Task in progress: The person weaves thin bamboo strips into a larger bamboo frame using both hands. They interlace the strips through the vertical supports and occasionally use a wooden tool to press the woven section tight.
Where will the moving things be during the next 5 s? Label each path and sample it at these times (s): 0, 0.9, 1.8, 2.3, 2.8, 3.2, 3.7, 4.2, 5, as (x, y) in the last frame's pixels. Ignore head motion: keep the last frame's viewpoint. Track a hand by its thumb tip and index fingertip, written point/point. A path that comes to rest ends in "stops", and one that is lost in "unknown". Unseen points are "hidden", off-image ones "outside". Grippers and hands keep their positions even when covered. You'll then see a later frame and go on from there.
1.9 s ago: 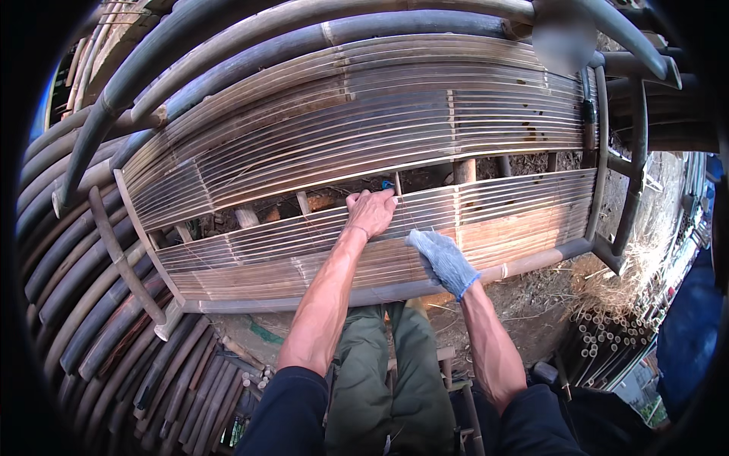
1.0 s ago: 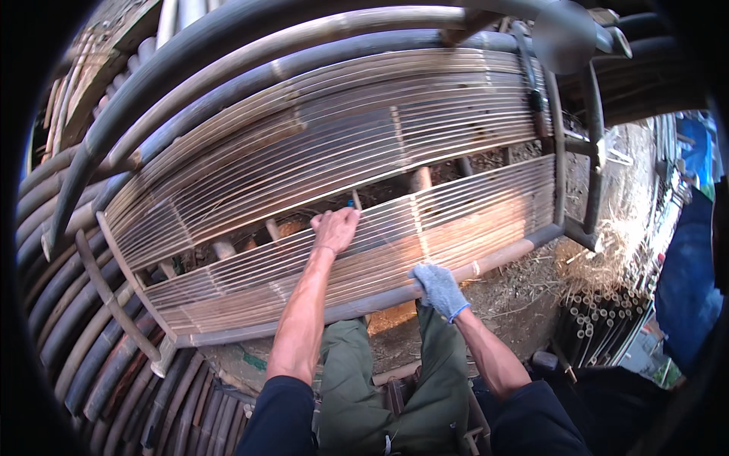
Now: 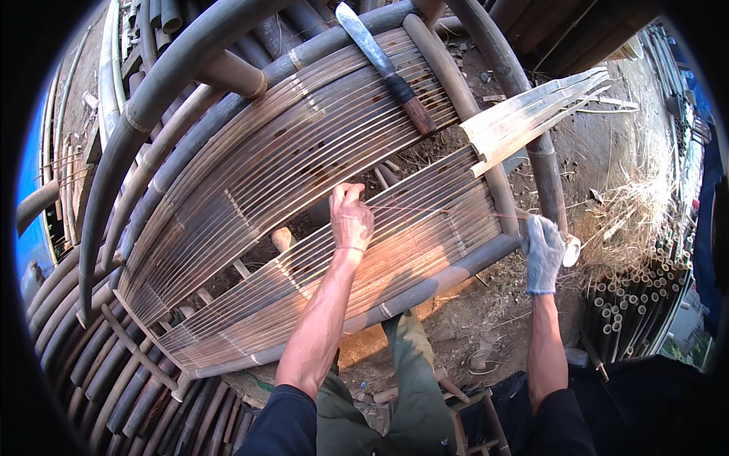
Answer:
thin reddish binding cord: (444, 212) (397, 185) (410, 219) (431, 229) (398, 208) (409, 193) (420, 215) hidden hidden
left hand: (360, 203)/(364, 188) (368, 188)/(366, 190) (383, 201)/(379, 198) (379, 196)/(376, 205) (380, 197)/(377, 193) (382, 195)/(385, 199) (384, 197)/(383, 196) (387, 375)/(381, 368) outside
right hand: (524, 224)/(527, 220) (422, 184)/(418, 174) (442, 255)/(441, 250) (487, 280)/(507, 254) (403, 224)/(410, 237) (432, 198)/(429, 191) (449, 236)/(457, 242) (517, 360)/(523, 364) (520, 347)/(507, 354)

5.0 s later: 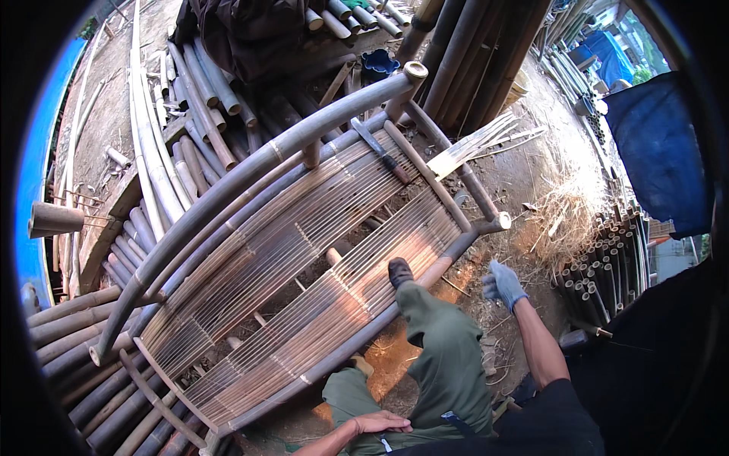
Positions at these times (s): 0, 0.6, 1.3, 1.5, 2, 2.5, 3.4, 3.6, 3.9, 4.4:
long thin bamboo strip: (310, 263) (312, 264) (300, 282) (305, 277) (307, 284) (303, 286) (315, 284) (316, 283) (316, 284) (287, 300)
left hand: (408, 420)/(410, 428) (312, 275)/(307, 269) (324, 270)/(317, 272) (328, 260)/(317, 270) (334, 258)/(325, 275) (334, 261)/(327, 277) (321, 278)/(320, 282) (323, 277)/(321, 281) (330, 270)/(328, 269) (318, 286)/(308, 281)
right hand: (494, 259)/(490, 271) (444, 157)/(439, 161) (398, 155)/(401, 143) (398, 180)/(393, 168) (404, 190)/(404, 186) (408, 192)/(411, 193) (408, 197)/(414, 199) (409, 196)/(415, 198) (411, 193)/(414, 195) (388, 214)/(384, 205)

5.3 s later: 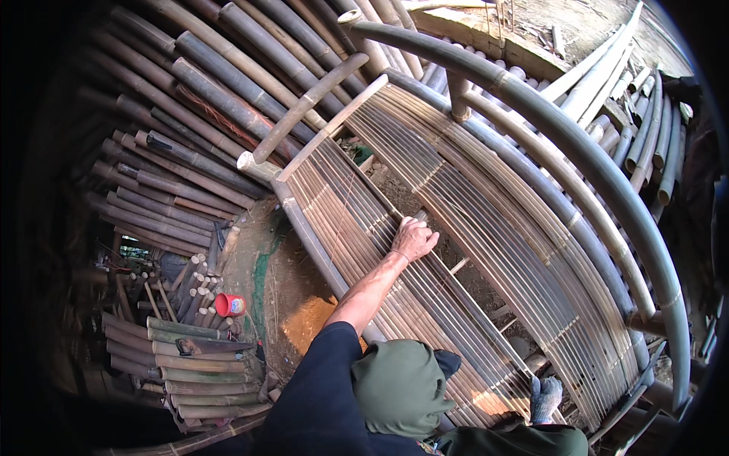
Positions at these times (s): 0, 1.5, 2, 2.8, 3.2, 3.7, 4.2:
large knife with wooden handle: (644, 374) (644, 374) (644, 374) (644, 374) (640, 379) (637, 385) (616, 398)
long thin bamboo strip: (433, 255) (423, 246) (393, 243) (431, 267) (441, 284) hidden hidden
left hand: (436, 234)/(425, 238) (398, 205)/(367, 190) (362, 202)/(329, 187) (387, 201)/(374, 199) (354, 182)/(365, 186) unknown
right hand: (535, 380)/(541, 388) (540, 401)/(549, 403) (537, 406)/(546, 410) (538, 412)/(551, 418) (513, 381)/(525, 383) (614, 410)/(626, 412) (591, 412)/(594, 411)

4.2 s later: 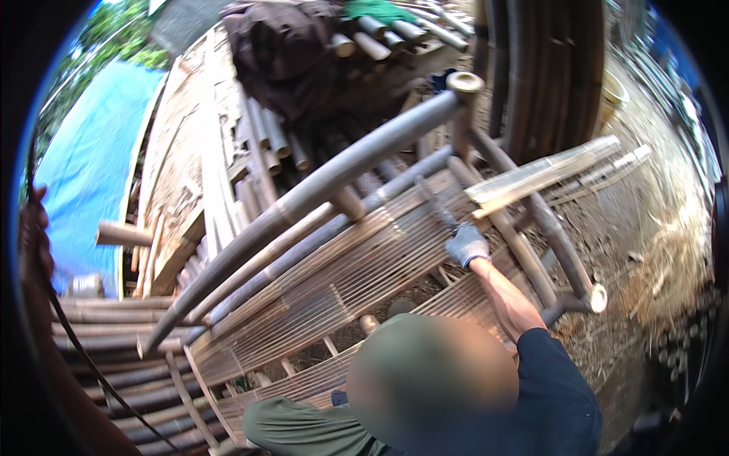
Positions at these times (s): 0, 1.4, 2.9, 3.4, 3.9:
large knife with wooden handle: (442, 211) (632, 304) (462, 189) (447, 191) (447, 191)
long thin bamboo strip: hidden (445, 266) hidden (192, 410) (269, 385)
right hand: (452, 243)/(458, 233) (602, 327)/(602, 325) (461, 222)/(469, 207) (439, 297)/(431, 297) (532, 231)/(537, 230)

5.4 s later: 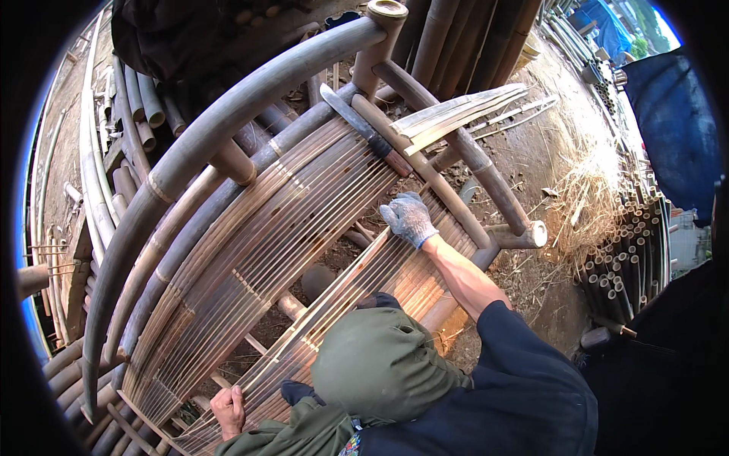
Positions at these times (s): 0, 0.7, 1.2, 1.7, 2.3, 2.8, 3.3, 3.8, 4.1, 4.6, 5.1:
long thin bamboo strip: (310, 321) (286, 327) (295, 325) (282, 338) stops
thin reddish binding cord: hidden hidden hidden (372, 251) (374, 216) (361, 233) (378, 227) (394, 248) (400, 240) (382, 238) (382, 223)
left hand: (236, 386)/(236, 399) (257, 363)/(249, 351) (265, 352)/(263, 352) (320, 293)/(323, 276) (345, 240)/(347, 243) (360, 240)/(361, 242) (380, 239)/(378, 239) (381, 237)/(372, 242) (384, 235)/(375, 239) (374, 242)/(370, 242) (390, 252)/(369, 247)
right hand: (382, 208)/(392, 215) (395, 201)/(398, 203) (396, 194)/(402, 192) (392, 250)/(398, 251) (406, 191)/(409, 194) (375, 228)/(373, 226) (391, 234)/(384, 223) (488, 257)/(492, 244) (431, 237)/(430, 221) (391, 237)/(396, 231) (402, 211)/(399, 220)

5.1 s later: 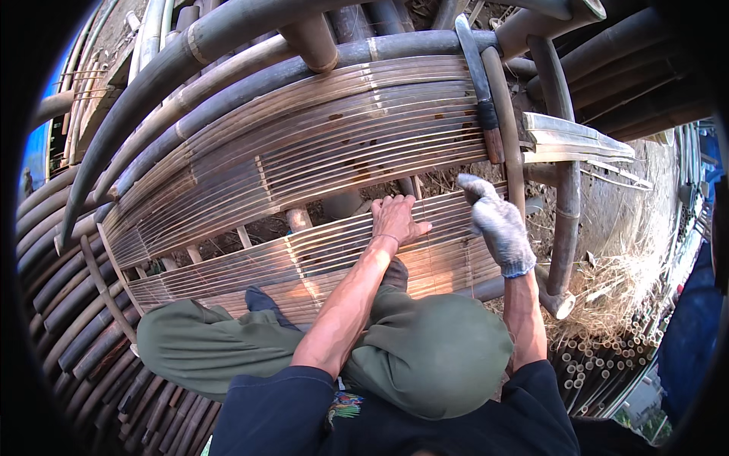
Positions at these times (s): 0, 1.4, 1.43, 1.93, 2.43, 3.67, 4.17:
thin reddish binding cord: hidden (266, 257) (266, 256) (286, 258) (275, 258) (260, 229) (276, 228)
left hand: (428, 225)/(411, 205) (273, 274)/(275, 269) (274, 273)/(275, 269) (283, 262)/(290, 239) (236, 225)/(241, 221) (243, 241)/(251, 234) (269, 245)/(273, 236)
right hand: (473, 209)/(463, 212) (498, 310)/(503, 306) (486, 308)/(493, 301) (275, 303)/(294, 285) (354, 328)/(374, 321) (270, 235)/(276, 233) (287, 233)/(290, 231)

